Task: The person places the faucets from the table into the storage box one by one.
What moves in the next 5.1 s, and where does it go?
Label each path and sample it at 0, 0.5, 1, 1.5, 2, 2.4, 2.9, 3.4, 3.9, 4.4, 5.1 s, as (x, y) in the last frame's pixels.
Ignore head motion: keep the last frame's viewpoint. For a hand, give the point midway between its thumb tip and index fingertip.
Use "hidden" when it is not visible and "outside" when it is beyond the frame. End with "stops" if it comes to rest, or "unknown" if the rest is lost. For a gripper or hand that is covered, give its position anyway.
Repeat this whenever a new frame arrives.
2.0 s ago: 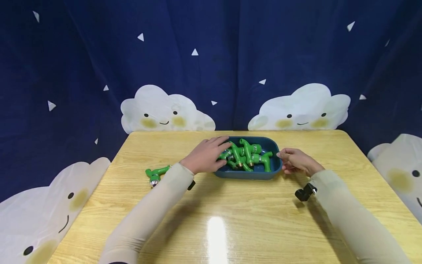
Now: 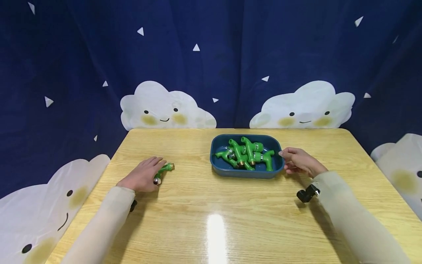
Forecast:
green faucet: (161, 172) (158, 172) (157, 173) (157, 173) (158, 173) (157, 173) (158, 173) (160, 171) (165, 165) (166, 163) (179, 156)
left hand: (163, 173) (164, 175) (165, 174) (166, 175) (166, 174) (165, 175) (165, 174) (167, 171) (172, 166) (174, 162) (188, 156)

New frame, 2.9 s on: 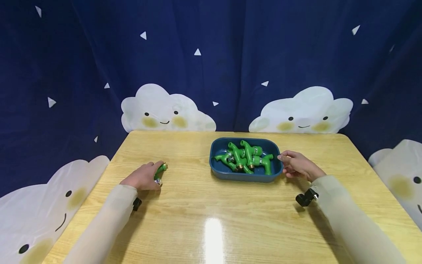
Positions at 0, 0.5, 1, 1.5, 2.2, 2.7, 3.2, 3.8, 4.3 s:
green faucet: (158, 174) (160, 173) (164, 167) (166, 164) (178, 158) (193, 153) (206, 152) (224, 152) (236, 153)
left hand: (164, 176) (166, 173) (171, 168) (174, 164) (188, 158) (201, 154) (214, 154) (230, 153) (242, 153)

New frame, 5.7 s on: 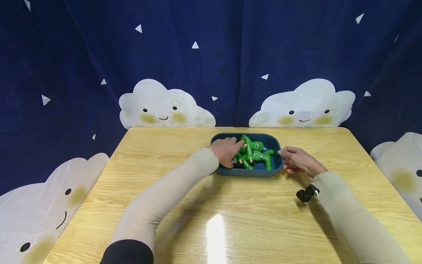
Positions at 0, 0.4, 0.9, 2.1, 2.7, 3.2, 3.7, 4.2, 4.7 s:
green faucet: (236, 152) (236, 152) (232, 154) (223, 151) stops
blue storage box: (247, 155) (247, 155) (247, 155) (247, 155) (247, 155) (246, 153) (244, 149) (244, 145) hidden
left hand: (241, 153) (241, 152) (240, 153) (216, 154) unknown
right hand: (281, 155) (280, 155) (281, 155) (279, 154) (280, 154) (279, 152) (276, 147) (275, 143) unknown

